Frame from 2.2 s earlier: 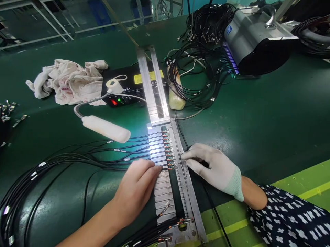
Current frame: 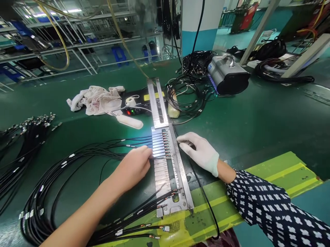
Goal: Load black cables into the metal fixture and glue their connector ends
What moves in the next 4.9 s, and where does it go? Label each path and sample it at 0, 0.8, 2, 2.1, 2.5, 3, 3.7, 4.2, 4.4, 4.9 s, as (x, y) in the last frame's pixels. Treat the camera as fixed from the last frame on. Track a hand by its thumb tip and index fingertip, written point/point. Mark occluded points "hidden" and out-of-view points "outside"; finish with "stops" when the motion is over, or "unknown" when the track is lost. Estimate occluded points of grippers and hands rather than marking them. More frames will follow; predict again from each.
black cable with metal connector: (156, 192) (161, 176) (157, 183) (157, 183) (157, 181) (158, 180) (158, 177) (160, 160) stops
left hand: (147, 160)/(150, 163) (161, 181)/(163, 175) (167, 177)/(166, 183) (168, 178)/(166, 183) (166, 176)/(166, 182) (166, 180)/(166, 179) (162, 173)/(163, 177) (152, 162)/(158, 162) (150, 160)/(157, 160) (146, 167)/(158, 160)
right hand: (181, 146)/(176, 142) (174, 160)/(175, 168) (168, 173)/(171, 181) (168, 174)/(171, 181) (169, 173)/(171, 180) (170, 172)/(172, 178) (170, 168)/(175, 176) (185, 146)/(182, 147) stops

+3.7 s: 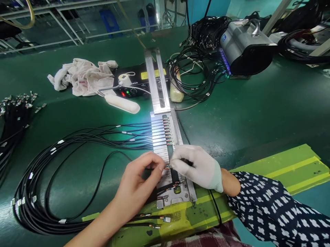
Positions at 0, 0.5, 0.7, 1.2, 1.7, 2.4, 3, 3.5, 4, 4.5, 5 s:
black cable with metal connector: (158, 169) (159, 150) stops
black cable with metal connector: hidden hidden hidden (156, 181) (157, 184) (161, 152) (162, 152) stops
black cable with metal connector: hidden hidden hidden hidden hidden hidden hidden hidden hidden (162, 185) (158, 175)
left hand: (163, 165)/(163, 171) (150, 152)/(157, 151) (148, 150)/(156, 149) (143, 157)/(157, 149) (148, 186)/(148, 191) (149, 155)/(161, 153) (150, 157)/(162, 153) (149, 158)/(160, 153) (148, 175)/(157, 165) (120, 210)/(124, 202) (114, 197)/(113, 202)
right hand: (172, 161)/(177, 169) (188, 134)/(184, 135) (187, 134)/(183, 135) (186, 135)/(182, 136) (186, 142)/(182, 143) (186, 142)/(182, 143) (185, 141)/(182, 142) (185, 141)/(181, 141) (178, 142)/(171, 133) (180, 142)/(174, 138) (186, 142)/(180, 137)

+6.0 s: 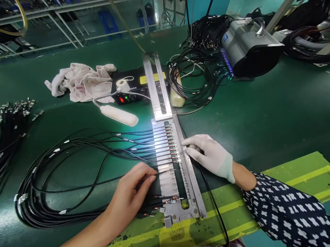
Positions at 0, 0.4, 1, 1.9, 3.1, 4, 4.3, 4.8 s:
black cable with metal connector: (163, 172) (166, 168) (168, 168) (165, 169) stops
black cable with metal connector: hidden hidden hidden hidden (167, 200) (160, 176) (161, 174) (163, 187)
left hand: (154, 177)/(157, 179) (160, 173)/(165, 172) (156, 175)/(167, 170) (146, 195)/(146, 202) (157, 207)/(166, 202) (133, 203)/(137, 188) (127, 206)/(129, 200) (146, 203)/(151, 198)
right hand: (188, 148)/(181, 145) (187, 149)/(181, 146) (184, 159)/(179, 144) (188, 161)/(182, 149) (188, 159)/(182, 153) stops

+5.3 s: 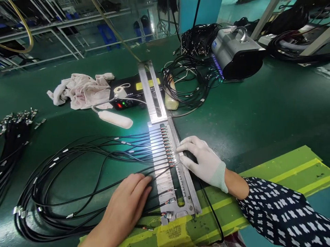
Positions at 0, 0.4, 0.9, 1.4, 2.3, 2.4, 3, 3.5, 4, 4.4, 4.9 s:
black cable with metal connector: (159, 195) (159, 195) (159, 195) (159, 195) (164, 178) (166, 177) (165, 177) stops
black cable with metal connector: hidden hidden hidden hidden hidden hidden hidden (160, 210) (167, 182) stops
left hand: (149, 188)/(153, 181) (150, 181)/(152, 180) (146, 182)/(160, 174) (146, 193)/(157, 178) (155, 186)/(162, 182) (153, 186)/(165, 179) (145, 195)/(162, 178) (147, 215)/(150, 219) (154, 192)/(167, 185) (153, 192)/(166, 182) (143, 198)/(163, 183)

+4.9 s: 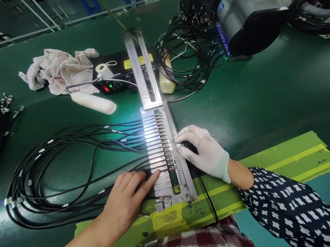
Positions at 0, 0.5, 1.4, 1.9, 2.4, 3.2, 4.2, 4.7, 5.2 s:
black cable with metal connector: hidden hidden hidden (126, 219) (126, 219) (121, 223) (163, 178) stops
left hand: (138, 189)/(157, 174) (156, 180)/(168, 167) (133, 203)/(143, 198) (109, 207)/(111, 204) (80, 227)/(84, 218) (98, 240)/(108, 222) (135, 191)/(158, 179) (140, 186)/(160, 176) (141, 195)/(157, 179)
right hand: (181, 148)/(177, 145) (180, 147)/(176, 146) (186, 154)/(179, 150) (186, 155)/(179, 151) (186, 155)/(179, 151) (187, 155)/(180, 151) (186, 154)/(180, 151) stops

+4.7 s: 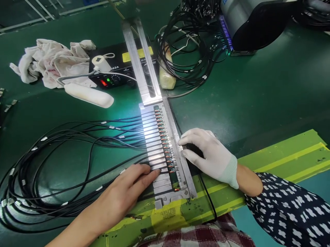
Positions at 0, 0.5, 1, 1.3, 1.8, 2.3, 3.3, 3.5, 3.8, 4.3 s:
black cable with metal connector: (162, 173) (162, 173) (162, 180) (163, 179) (163, 178) (164, 178) (161, 179) stops
black cable with metal connector: (161, 193) (161, 193) hidden hidden hidden hidden hidden (165, 211) (163, 189) (166, 186)
left hand: (138, 183)/(159, 173) (139, 192)/(156, 175) (141, 199)/(157, 186) (142, 201)/(159, 184) (143, 203)/(159, 185) (142, 196)/(159, 181) unknown

